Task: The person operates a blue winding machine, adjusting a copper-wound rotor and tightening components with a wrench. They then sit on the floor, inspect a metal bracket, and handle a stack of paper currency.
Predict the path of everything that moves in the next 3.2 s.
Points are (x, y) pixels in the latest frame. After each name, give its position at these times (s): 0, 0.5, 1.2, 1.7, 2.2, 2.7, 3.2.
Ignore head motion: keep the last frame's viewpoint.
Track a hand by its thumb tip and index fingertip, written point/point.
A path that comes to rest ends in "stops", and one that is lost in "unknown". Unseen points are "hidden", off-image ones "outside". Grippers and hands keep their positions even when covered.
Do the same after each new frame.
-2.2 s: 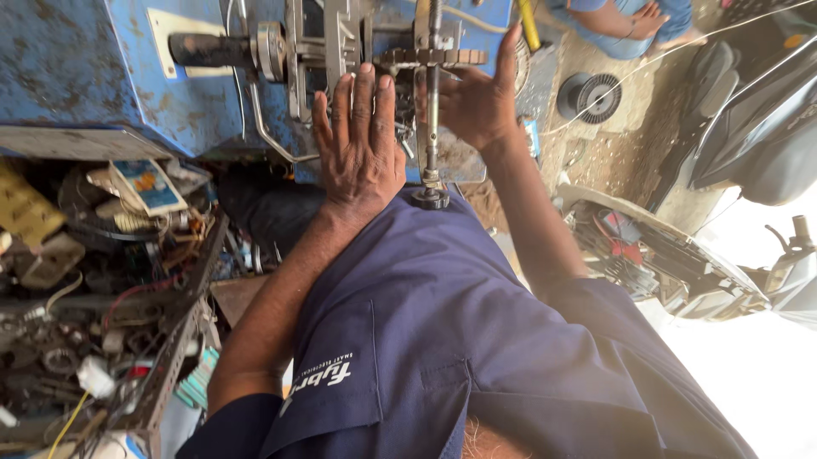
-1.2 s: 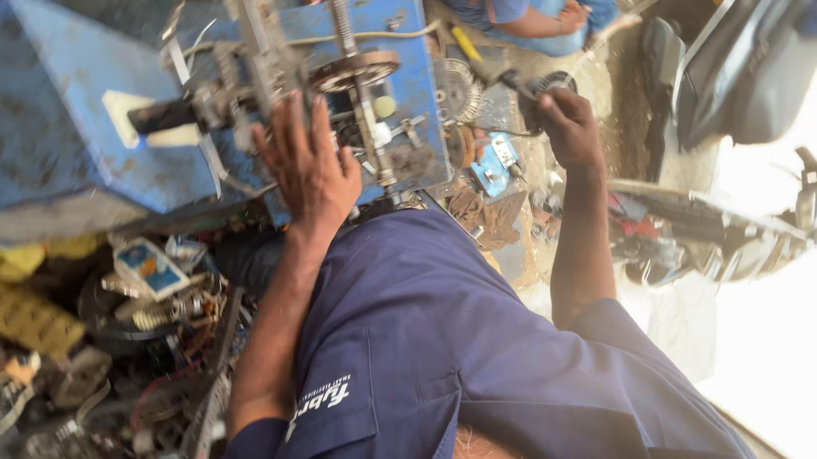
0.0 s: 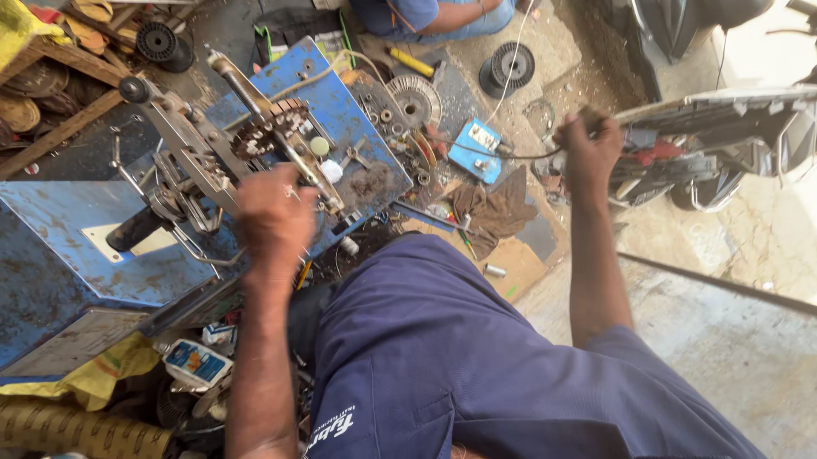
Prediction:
thin bent dark metal rod: (530, 154) hidden hidden hidden (511, 143) (495, 131) (490, 134)
left hand: (323, 194)/(302, 173) (276, 197)/(261, 188) (270, 204)/(256, 193) (272, 202)/(258, 194) (274, 199)/(260, 190) stops
right hand: (573, 118)/(580, 116) (584, 140)/(575, 150) (570, 116)/(565, 119) unknown

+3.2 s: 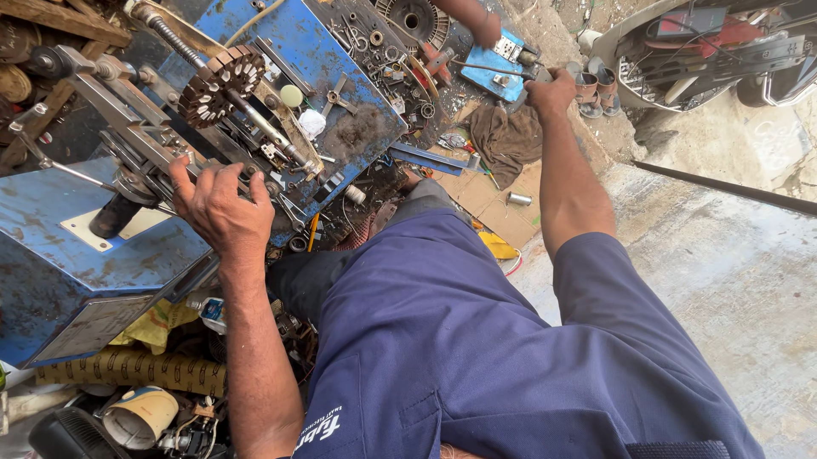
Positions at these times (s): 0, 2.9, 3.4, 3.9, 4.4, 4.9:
steel wrench: hidden hidden hidden (245, 277) (249, 250) (254, 300)
left hand: (259, 175)/(246, 174) (251, 191)/(239, 186) (253, 187)/(217, 171) unknown

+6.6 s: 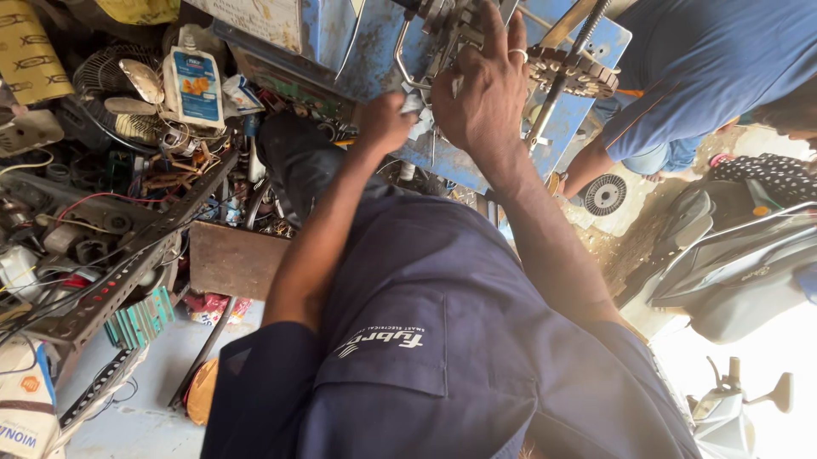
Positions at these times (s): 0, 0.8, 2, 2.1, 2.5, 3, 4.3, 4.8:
slotted round metal stator core: (571, 71) (571, 71) (571, 71) (571, 71) (571, 71) (571, 71) (587, 82) (581, 91)
steel wrench: (411, 112) (412, 87) (453, 31) (419, 12) (421, 48) (431, 82) outside outside
left hand: (414, 114)/(404, 113) (425, 77)/(425, 61) (465, 21)/(452, 25) (438, 19)/(433, 31) (443, 42)/(440, 54) (441, 71)/(432, 84) outside outside
right hand: (450, 79)/(460, 70) (437, 80)/(456, 40) (448, 86)/(457, 58) (452, 86)/(457, 65) (450, 86)/(452, 59) (451, 120)/(445, 93) (644, 87)/(624, 93) (625, 93)/(612, 98)

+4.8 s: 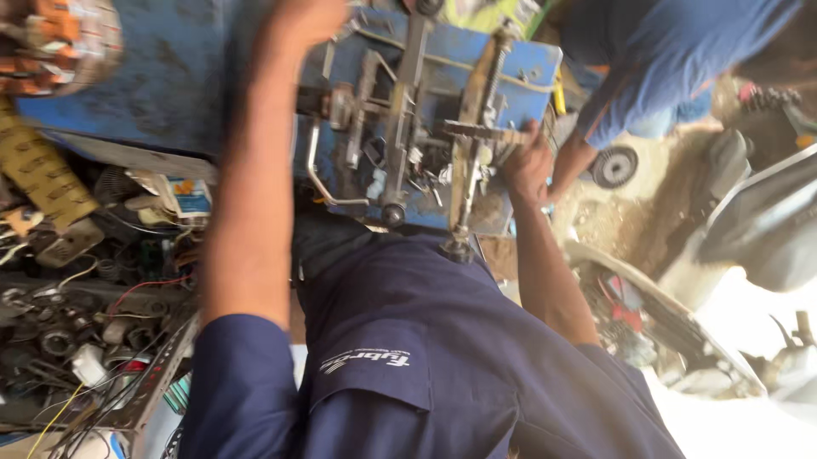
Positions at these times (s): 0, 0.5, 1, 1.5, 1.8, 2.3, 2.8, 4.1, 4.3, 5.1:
slotted round metal stator core: (488, 131) (488, 122) (481, 126) (468, 112) hidden hidden hidden (395, 195) stops
steel wrench: (357, 43) (361, 35) (385, 49) (387, 165) (388, 231) (430, 199) (329, 145) hidden hidden hidden
left hand: (352, 18)/(347, 12) (358, 57)/(359, 48) (379, 63)/(385, 46) unknown
right hand: (525, 128)/(522, 131) (530, 126)/(527, 122) (529, 126)/(527, 130) (516, 119)/(520, 120) (521, 120)/(522, 120) (469, 191)/(480, 180) (482, 151)/(496, 131) (503, 174)/(496, 183) (520, 172)/(525, 166) (405, 186)/(401, 179)

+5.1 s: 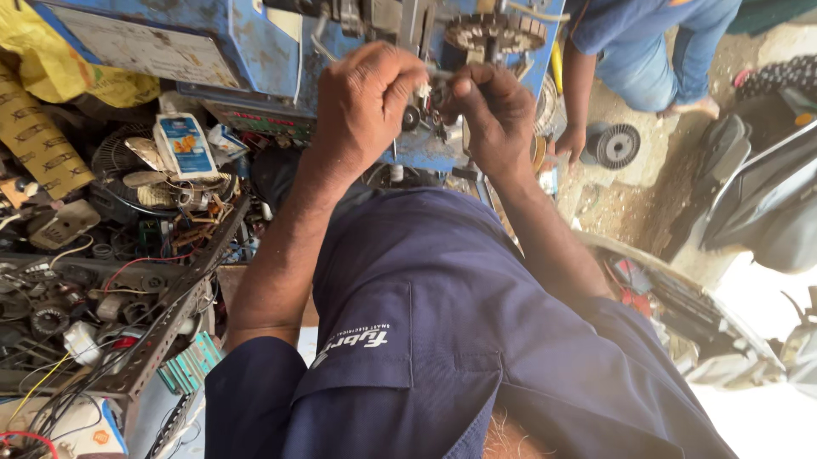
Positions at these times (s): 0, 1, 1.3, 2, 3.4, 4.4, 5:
small metal bolt: (438, 75) (434, 72) (434, 75) (431, 75) (437, 103) (501, 92) hidden
left hand: (426, 67)/(417, 68) (426, 102)/(422, 91) (428, 105)/(424, 90) (428, 103)/(426, 89) (433, 114)/(431, 110) (403, 144)/(394, 144) (423, 101)/(416, 91)
right hand: (462, 82)/(456, 78) (448, 126)/(460, 55) (452, 135)/(457, 65) (463, 119)/(469, 48) (468, 125)/(472, 69) (498, 97)/(517, 78) (488, 83)/(549, 36)

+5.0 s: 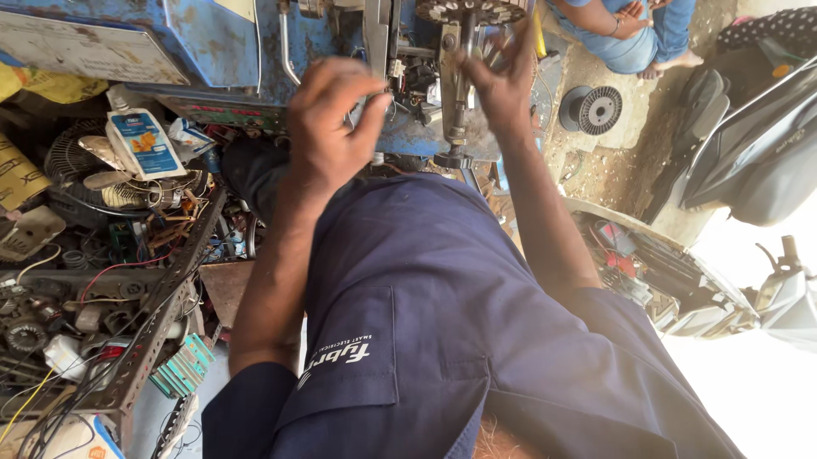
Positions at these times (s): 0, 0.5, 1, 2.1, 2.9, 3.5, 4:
slotted round metal stator core: (470, 9) outside outside (453, 15) (468, 27) (458, 12) (454, 11)
right hand: (462, 56)/outside (482, 16)/outside (473, 20)/outside (525, 36)/(493, 24) (527, 42)/(496, 34) (471, 26)/outside (473, 29)/(480, 3)

